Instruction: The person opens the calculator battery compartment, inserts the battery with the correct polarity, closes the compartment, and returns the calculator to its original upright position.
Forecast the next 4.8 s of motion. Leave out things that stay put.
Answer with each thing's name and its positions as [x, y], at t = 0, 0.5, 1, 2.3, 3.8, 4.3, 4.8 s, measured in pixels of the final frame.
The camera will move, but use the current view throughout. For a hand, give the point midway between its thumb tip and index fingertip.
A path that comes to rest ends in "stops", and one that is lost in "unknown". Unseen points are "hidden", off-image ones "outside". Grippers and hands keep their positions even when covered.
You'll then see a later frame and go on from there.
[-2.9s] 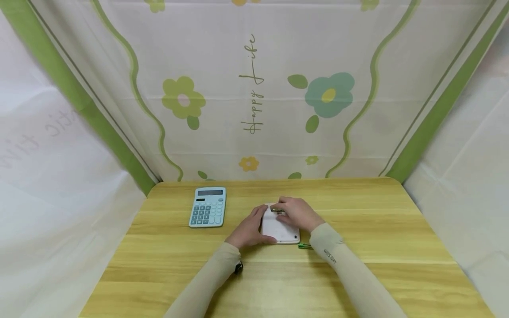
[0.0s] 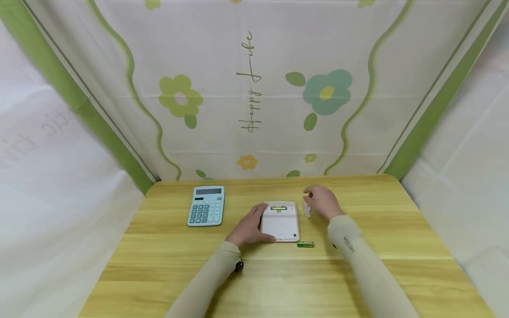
pink battery cover: [306, 209] [304, 206] [301, 200] [290, 189] [278, 203] stops
right hand: [303, 198] [306, 209] [303, 200] [290, 184] [275, 208] [276, 212] [276, 214]

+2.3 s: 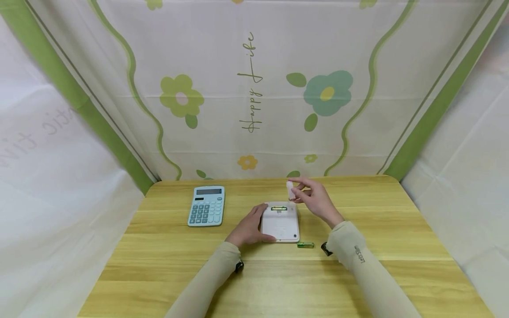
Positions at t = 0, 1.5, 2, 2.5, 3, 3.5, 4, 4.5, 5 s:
pink battery cover: [290, 190] [278, 203] [278, 205] stops
right hand: [290, 185] [276, 209] [276, 212] [277, 215] [277, 215] [277, 215] [279, 216] [288, 215] [289, 216]

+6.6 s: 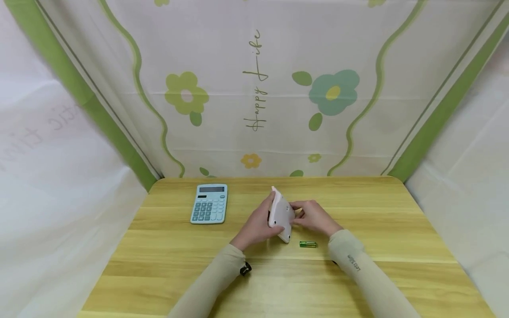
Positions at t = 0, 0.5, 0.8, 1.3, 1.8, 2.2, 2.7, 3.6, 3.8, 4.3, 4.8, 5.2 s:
pink calculator: [281, 216] [284, 215] [287, 210] [285, 211] [285, 215] [284, 216] [281, 216] [253, 205] [251, 204] [247, 204] stops
left hand: [279, 210] [286, 215] [290, 217] [283, 219] [278, 221] [275, 221] [273, 220] [243, 211] [241, 210] [239, 210] [224, 201] [203, 190]
right hand: [290, 215] [287, 199] [287, 195] [294, 198] [298, 205] [297, 210] [296, 210] [264, 206] [262, 205] [257, 203] [256, 201] [230, 217]

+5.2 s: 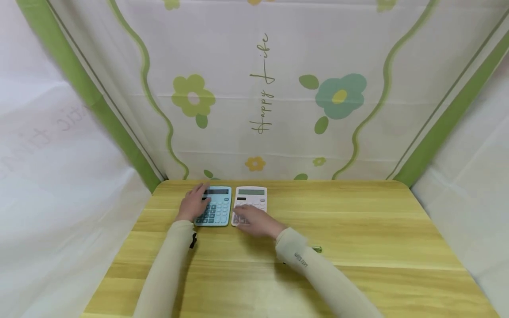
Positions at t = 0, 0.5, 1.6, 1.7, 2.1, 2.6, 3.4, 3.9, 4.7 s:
blue calculator: [213, 206] [213, 208] [213, 245] [217, 249] [238, 256] [268, 250] [286, 245] stops
left hand: [208, 192] [210, 193] [195, 232] [198, 235] [222, 237] [253, 240] [274, 248] stops
right hand: [234, 219] [223, 237] [232, 259] [235, 260] [250, 266] [277, 263] [296, 260] [299, 258] [302, 258]

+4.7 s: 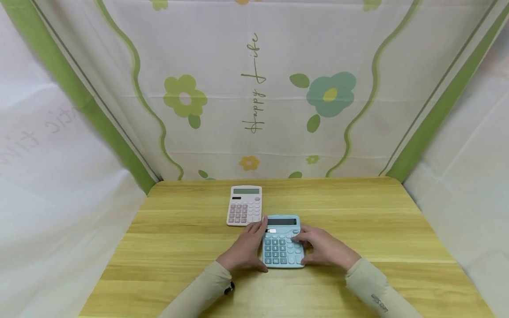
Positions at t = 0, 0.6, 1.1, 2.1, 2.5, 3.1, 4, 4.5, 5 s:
green battery: hidden hidden hidden [306, 212] [305, 204] [303, 191] [302, 179] stops
left hand: [269, 245] [269, 242] [265, 238] [280, 233] [283, 233] [284, 240] [283, 241] stops
right hand: [296, 255] [294, 253] [289, 251] [283, 249] [288, 230] [294, 219] [299, 223] [301, 225] [302, 229]

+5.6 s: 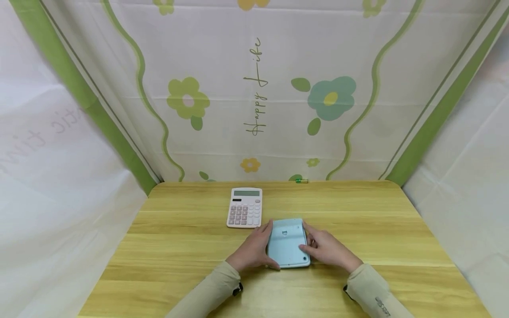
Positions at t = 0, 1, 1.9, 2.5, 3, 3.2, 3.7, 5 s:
blue battery cover: [285, 229] [286, 230] [284, 229] [283, 227] [282, 225] [282, 225] [281, 224] [305, 217]
right hand: [302, 235] [298, 235] [284, 237] [285, 234] [283, 232] [284, 232] [284, 230] [307, 218]

